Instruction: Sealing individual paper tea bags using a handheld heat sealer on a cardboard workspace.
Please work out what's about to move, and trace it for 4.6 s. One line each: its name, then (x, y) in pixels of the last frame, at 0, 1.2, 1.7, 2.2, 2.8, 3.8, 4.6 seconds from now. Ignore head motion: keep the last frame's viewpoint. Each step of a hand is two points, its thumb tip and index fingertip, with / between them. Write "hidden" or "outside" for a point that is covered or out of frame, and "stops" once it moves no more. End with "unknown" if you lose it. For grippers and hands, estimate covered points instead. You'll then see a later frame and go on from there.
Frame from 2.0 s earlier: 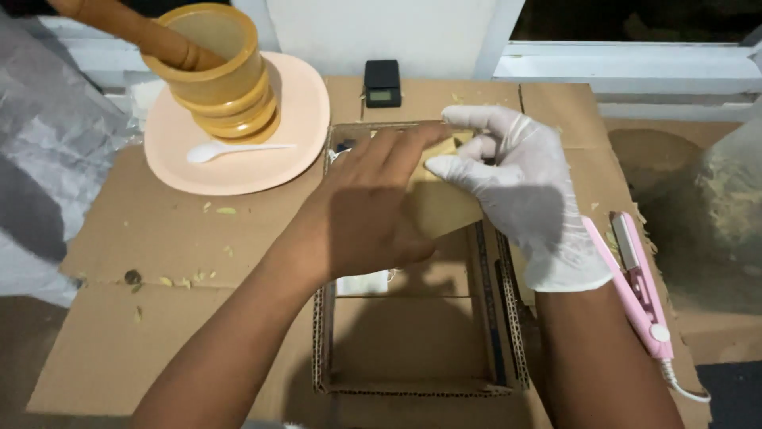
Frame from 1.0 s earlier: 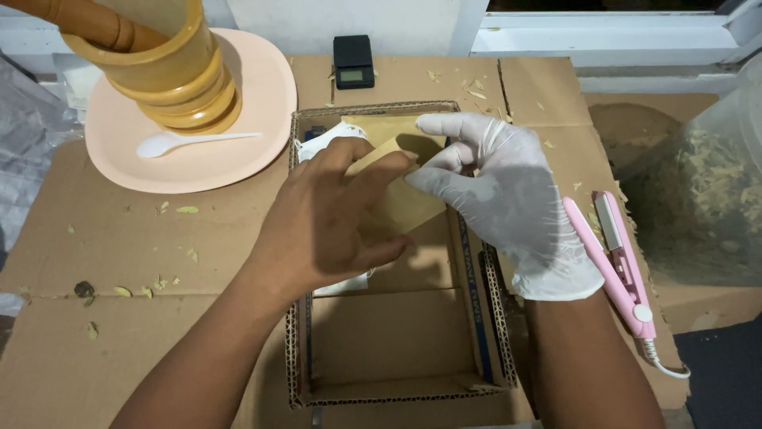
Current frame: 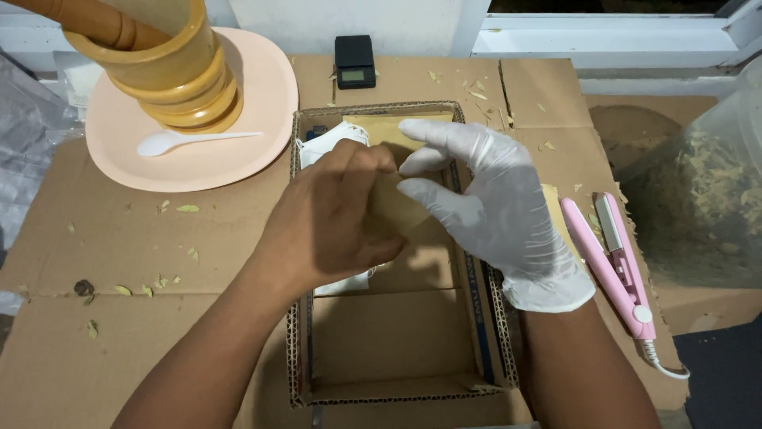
left hand: (397, 246)/(389, 177) (394, 243)/(385, 168) (399, 244)/(385, 147) (398, 248)/(388, 158) (398, 252)/(395, 135) (390, 230)/(391, 119) (383, 225)/(384, 119)
right hand: (400, 182)/(404, 129) (394, 202)/(392, 140) (402, 183)/(386, 133) (407, 193)/(388, 129) (418, 193)/(391, 118) (410, 177)/(411, 105) (400, 191)/(410, 99)

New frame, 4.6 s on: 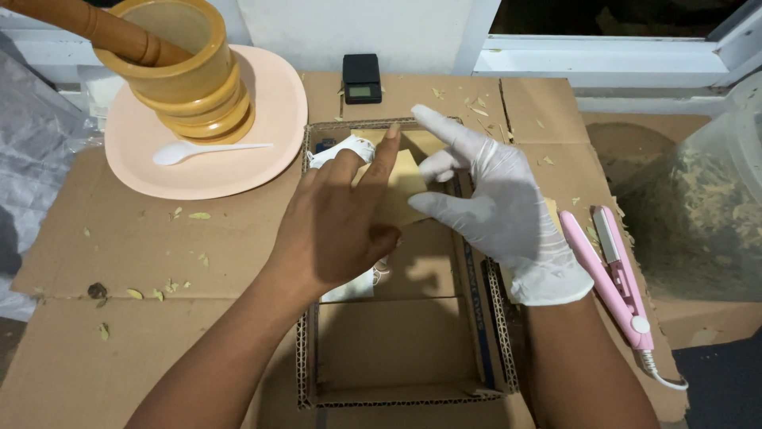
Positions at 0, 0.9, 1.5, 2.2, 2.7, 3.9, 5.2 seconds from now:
left hand: (391, 231)/(395, 131) (401, 246)/(393, 133) (391, 244)/(387, 130) (397, 245)/(395, 133) (408, 244)/(382, 139) stops
right hand: (409, 198)/(420, 113) (422, 177)/(428, 123) (414, 191)/(442, 94) (412, 197)/(434, 100) (411, 192)/(437, 91) (417, 176)/(427, 101) (400, 207)/(416, 100)

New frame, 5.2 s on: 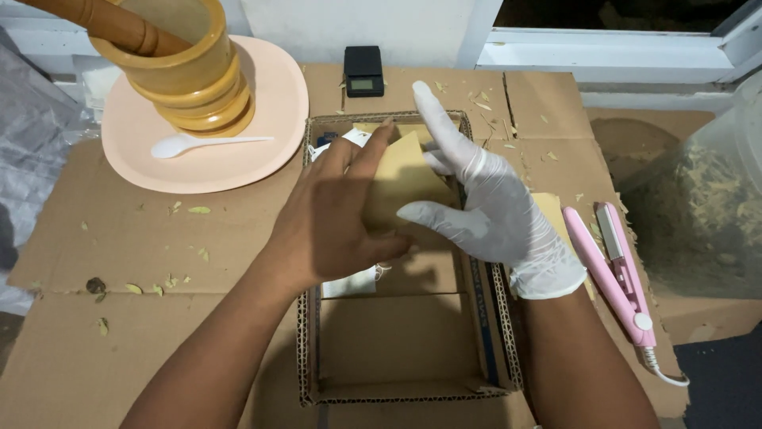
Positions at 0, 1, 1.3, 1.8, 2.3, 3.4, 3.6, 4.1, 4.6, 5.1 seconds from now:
brown kraft paper pouch: (402, 182) (401, 179) (397, 179) (393, 169) (367, 160) (406, 166) (403, 182) (394, 196) (392, 195) (398, 199)
white filled tea bag with string: hidden hidden hidden (383, 250) (380, 244) (447, 195) (432, 150) (426, 159) (447, 129) (438, 145)
left hand: (409, 247)/(388, 126) (405, 228)/(386, 134) (410, 228)/(379, 126) (419, 221)/(371, 110) (404, 196)/(350, 113) (441, 221)/(389, 115) (431, 233)/(384, 143) (417, 239)/(369, 188) (416, 239)/(365, 179) (423, 247)/(368, 173)
right hand: (406, 205)/(422, 95) (405, 209)/(418, 104) (407, 201)/(410, 109) (411, 194)/(424, 99) (408, 198)/(410, 186) (445, 188)/(449, 179) (462, 174)/(455, 111) (430, 179)/(418, 168) (457, 161)/(459, 138) (452, 167)/(453, 152)

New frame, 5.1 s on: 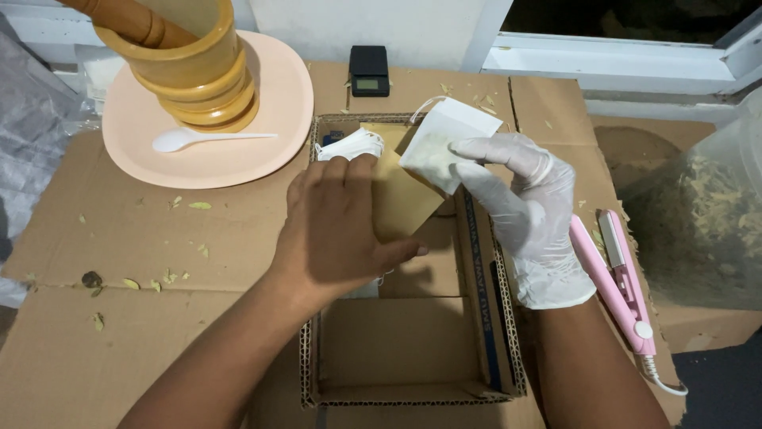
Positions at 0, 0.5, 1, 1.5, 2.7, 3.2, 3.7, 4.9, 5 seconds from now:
white filled tea bag with string: (448, 144) (438, 144) (436, 142) (433, 145) (430, 165) stops
left hand: (428, 247)/(374, 171) (429, 251)/(376, 179) (432, 253)/(379, 180) (426, 246)/(378, 177) (423, 252)/(374, 166) (426, 253)/(373, 161) (424, 250)/(372, 161) (432, 260)/(393, 156) (429, 258)/(393, 154)
right hand: (462, 167)/(462, 151) (443, 177)/(442, 154) (443, 183)/(443, 152) (439, 195)/(436, 177) (448, 198)/(445, 145) (447, 204)/(442, 150) (447, 209)/(438, 154) (431, 194)/(456, 119) (427, 192)/(457, 111)

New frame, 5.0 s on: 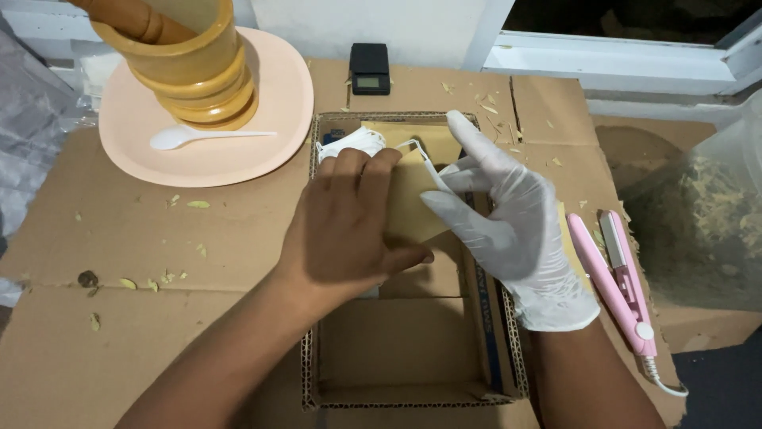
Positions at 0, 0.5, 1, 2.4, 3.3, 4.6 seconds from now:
right hand: (429, 193)/(461, 111) (424, 198)/(465, 107) (422, 201)/(447, 120) (443, 184)/(437, 142) (466, 183)/(463, 167) (421, 209)/(442, 122)

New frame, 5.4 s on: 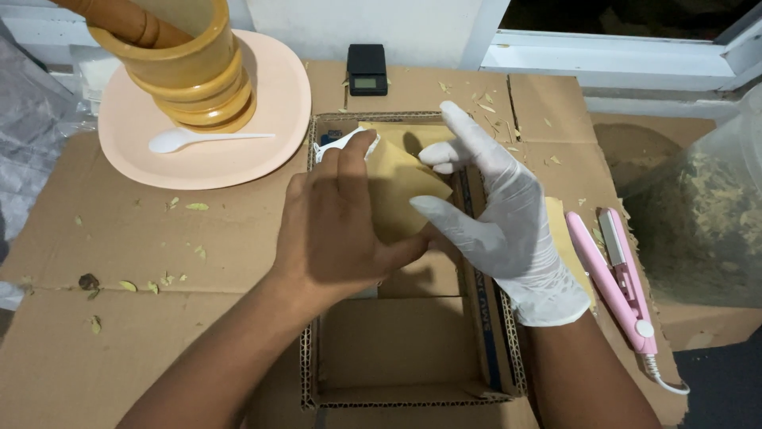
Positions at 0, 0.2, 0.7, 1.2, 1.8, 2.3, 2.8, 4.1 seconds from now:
brown kraft paper pouch: (402, 193) (402, 193) (405, 200) (406, 199) (407, 192) (396, 198) (389, 199) (382, 190)
left hand: (432, 244)/(368, 136) (433, 246)/(369, 135) (415, 226)/(387, 138) (402, 210)/(389, 196) (403, 219)/(406, 174) (402, 210)/(378, 209) (395, 211)/(364, 211) (387, 220)/(363, 208)
right hand: (420, 198)/(450, 108) (424, 184)/(459, 103) (439, 176)/(472, 99) (449, 166)/(484, 101) (435, 182)/(431, 146) (424, 191)/(405, 166) (416, 198)/(400, 178) (406, 216)/(388, 190)

